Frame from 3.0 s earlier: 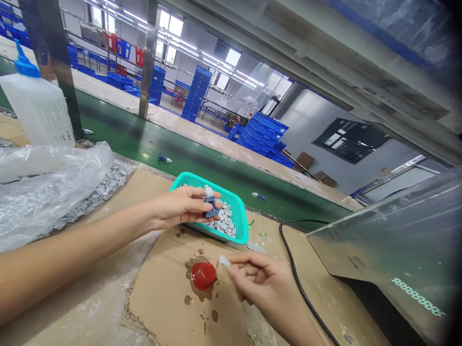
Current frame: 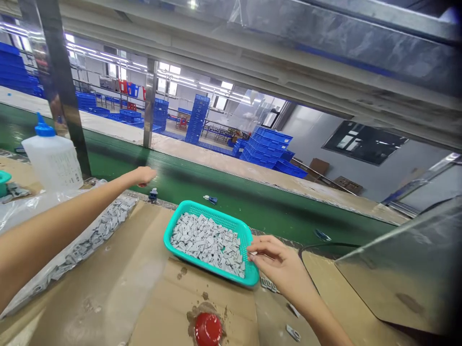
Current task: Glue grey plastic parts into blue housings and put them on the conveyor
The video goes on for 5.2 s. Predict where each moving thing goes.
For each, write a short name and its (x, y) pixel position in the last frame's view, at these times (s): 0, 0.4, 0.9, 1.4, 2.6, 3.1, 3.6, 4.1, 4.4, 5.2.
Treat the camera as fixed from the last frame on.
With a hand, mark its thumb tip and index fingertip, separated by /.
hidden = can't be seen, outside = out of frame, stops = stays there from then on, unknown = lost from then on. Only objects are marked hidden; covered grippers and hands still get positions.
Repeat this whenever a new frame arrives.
blue housing with white tip: (141, 169) (159, 183) (169, 196) (188, 221) (196, 239) (203, 258) (213, 278) (193, 234) (168, 212) (136, 183)
blue housing with white tip: (211, 199) (211, 199) (211, 199) (211, 199) (211, 199) (211, 199) (211, 199) (211, 199) (211, 199) (191, 188)
small grey plastic part: (250, 252) (257, 277) (256, 276) (218, 329) (217, 320) (219, 317) (225, 272) hidden hidden hidden
left hand: (158, 175)/(156, 174) (165, 180)/(165, 181) (169, 194)/(172, 192) (193, 222)/(195, 217) (205, 239)/(207, 234) (209, 255)/(215, 242) (218, 280)/(208, 262) (208, 235)/(202, 228) (177, 189)/(175, 171) (126, 163)/(124, 161)
right hand: (251, 253)/(248, 254) (259, 279)/(257, 279) (259, 284)/(257, 281) (229, 332)/outside (227, 321)/(240, 329) (228, 320)/(234, 325) (229, 275)/(245, 275) (206, 256)/(201, 235) (230, 225)/(222, 213) (241, 249)/(237, 254)

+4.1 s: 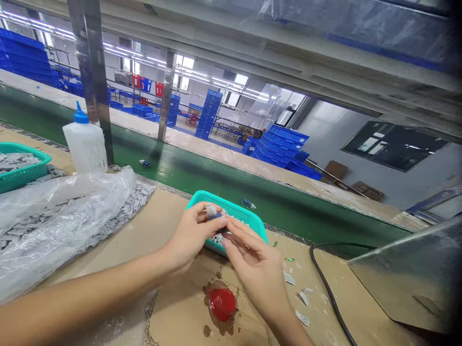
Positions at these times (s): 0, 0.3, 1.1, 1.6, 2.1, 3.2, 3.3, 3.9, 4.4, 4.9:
blue housing with white tip: (215, 216) (190, 198) (156, 172) (156, 172) (156, 172) (156, 172) (156, 172) hidden hidden hidden
blue housing with white tip: (144, 162) (144, 162) (178, 167) (196, 170) (205, 199) (203, 202) (204, 203) (200, 198) (207, 201) (210, 204)
small grey plastic part: hidden hidden hidden (271, 266) (266, 264) (260, 257) (262, 261) (265, 270) (233, 301) (234, 296)
left hand: (227, 219)/(221, 213) (194, 180)/(192, 163) (145, 154)/(142, 153) (194, 163)/(196, 161) (205, 195)/(208, 191) (206, 198)/(206, 192) (206, 199)/(207, 192) (204, 196)/(204, 195) (214, 203)/(216, 197) (216, 209)/(217, 205)
right hand: (225, 238)/(220, 220) (245, 216)/(237, 204) (255, 239)/(250, 243) (276, 269)/(273, 272) (275, 269)/(266, 266) (269, 262)/(256, 259) (270, 265)/(255, 262) (270, 274)/(263, 272) (244, 304)/(233, 308) (247, 304)/(235, 304)

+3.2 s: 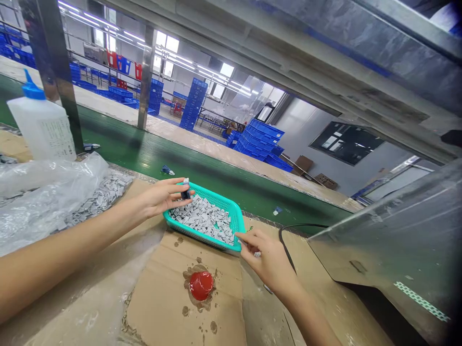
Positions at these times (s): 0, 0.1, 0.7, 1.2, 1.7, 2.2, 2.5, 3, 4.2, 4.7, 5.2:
blue housing with white tip: (185, 190) (186, 191) (182, 186) (188, 188) (192, 191) (205, 204) (211, 222) (211, 214) (133, 162) stops
blue housing with white tip: (277, 210) (277, 210) (277, 210) (277, 210) (277, 210) (277, 210) (277, 210) (277, 210) (277, 210) (197, 173) (159, 209)
small grey plastic part: (238, 239) (239, 242) (241, 250) (212, 280) (212, 275) (213, 276) (236, 232) hidden hidden hidden hidden
small grey plastic part: hidden hidden hidden hidden hidden hidden hidden hidden hidden (239, 211) (237, 235)
left hand: (188, 187)/(189, 180) (189, 187)/(189, 180) (186, 184)/(186, 183) (195, 191)/(198, 185) (198, 196)/(199, 192) (210, 216)/(205, 207) (214, 236)/(215, 222) (222, 222)/(218, 222) (133, 133)/(136, 149) (200, 178)/(199, 178) (157, 211)/(160, 203)
right hand: (245, 243)/(234, 241) (246, 245)/(233, 244) (245, 253)/(239, 251) (221, 281)/(211, 286) (224, 280)/(212, 282) (228, 280)/(218, 283) (239, 243)/(233, 240) (224, 227)/(217, 225) (217, 210)/(207, 212) (240, 208)/(234, 212) (238, 232)/(236, 224)

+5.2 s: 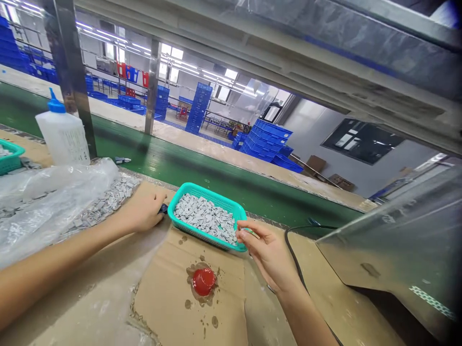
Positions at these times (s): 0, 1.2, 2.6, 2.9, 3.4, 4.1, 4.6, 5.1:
blue housing with white tip: hidden (181, 239) (190, 245) (189, 218) (160, 193) (125, 163) stops
blue housing with white tip: (164, 209) (160, 211) (160, 211) (160, 211) (160, 211) (163, 209) (171, 190) (186, 204)
small grey plastic part: (238, 234) (210, 275) (201, 249) hidden hidden hidden hidden hidden
small grey plastic part: hidden hidden hidden hidden hidden hidden (224, 273) (213, 275)
left hand: (163, 211)/(166, 203) (193, 251)/(204, 229) (200, 258)/(198, 252) (198, 216)/(201, 215) (178, 165)/(177, 161) (162, 217)/(164, 216) (177, 186)/(181, 182) (188, 211)/(199, 195)
right hand: (239, 230)/(237, 222) (215, 279)/(208, 281) (210, 252)/(201, 254) (207, 237)/(196, 217) (215, 220)/(214, 219) (246, 234)/(238, 235) (226, 275)/(219, 273) (222, 275)/(217, 276)

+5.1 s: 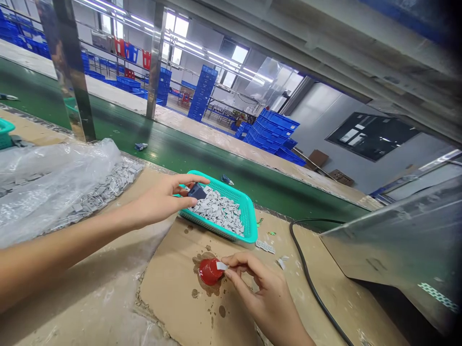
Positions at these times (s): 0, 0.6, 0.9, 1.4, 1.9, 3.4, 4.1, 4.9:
blue housing with white tip: (196, 192) (204, 216) (207, 228) (211, 231) (182, 168) (112, 131) stops
blue housing with white tip: (227, 181) (227, 181) (227, 181) (227, 181) (227, 181) (190, 179) (203, 197) (197, 212)
small grey plastic part: (222, 266) (223, 260) (235, 244) (217, 233) hidden hidden hidden hidden
small grey plastic part: hidden hidden hidden hidden hidden (258, 239) (260, 239) (221, 269)
left hand: (198, 200)/(209, 183) (206, 221)/(210, 214) (209, 235)/(214, 224) (212, 239)/(220, 221) (184, 165)/(178, 151) (196, 176)/(211, 167) (216, 194)/(227, 188) (202, 223)/(211, 212)
right hand: (231, 267)/(226, 267) (236, 262)/(241, 260) (239, 248)/(251, 244) (225, 240)/(217, 240) (238, 198)/(227, 194) (260, 243)/(256, 241) (260, 243)/(258, 237) (230, 270)/(235, 280)

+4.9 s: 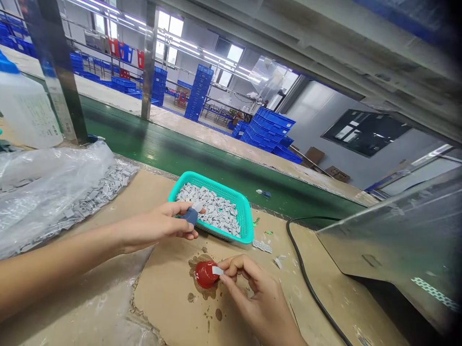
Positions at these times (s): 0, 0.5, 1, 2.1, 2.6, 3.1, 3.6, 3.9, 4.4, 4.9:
blue housing with white tip: (192, 214) (196, 219) (196, 222) (197, 229) (167, 178) (153, 163) (142, 151) stops
blue housing with white tip: (263, 193) (263, 193) (263, 193) (263, 193) (263, 193) (263, 193) (212, 162) (241, 145) (197, 172) (193, 217)
small grey plastic part: (217, 271) (230, 258) (221, 262) (206, 230) hidden hidden hidden hidden hidden hidden
small grey plastic part: hidden hidden hidden hidden hidden hidden (252, 223) (257, 237) (252, 240) (216, 271)
left hand: (196, 225)/(206, 213) (202, 226)/(202, 217) (200, 232)/(196, 218) (209, 239)/(198, 229) (171, 174)/(179, 171) (173, 156)/(171, 144) (198, 169)/(197, 169) (191, 156)/(185, 159) (176, 172)/(180, 171) (200, 223)/(209, 219)
right hand: (226, 272)/(231, 282) (237, 263)/(245, 271) (231, 264)/(238, 273) (214, 244)/(204, 235) (238, 210)/(232, 198) (227, 210)/(224, 212) (256, 226)/(250, 223) (259, 240)/(255, 240) (257, 244)/(254, 245) (225, 271)/(216, 273)

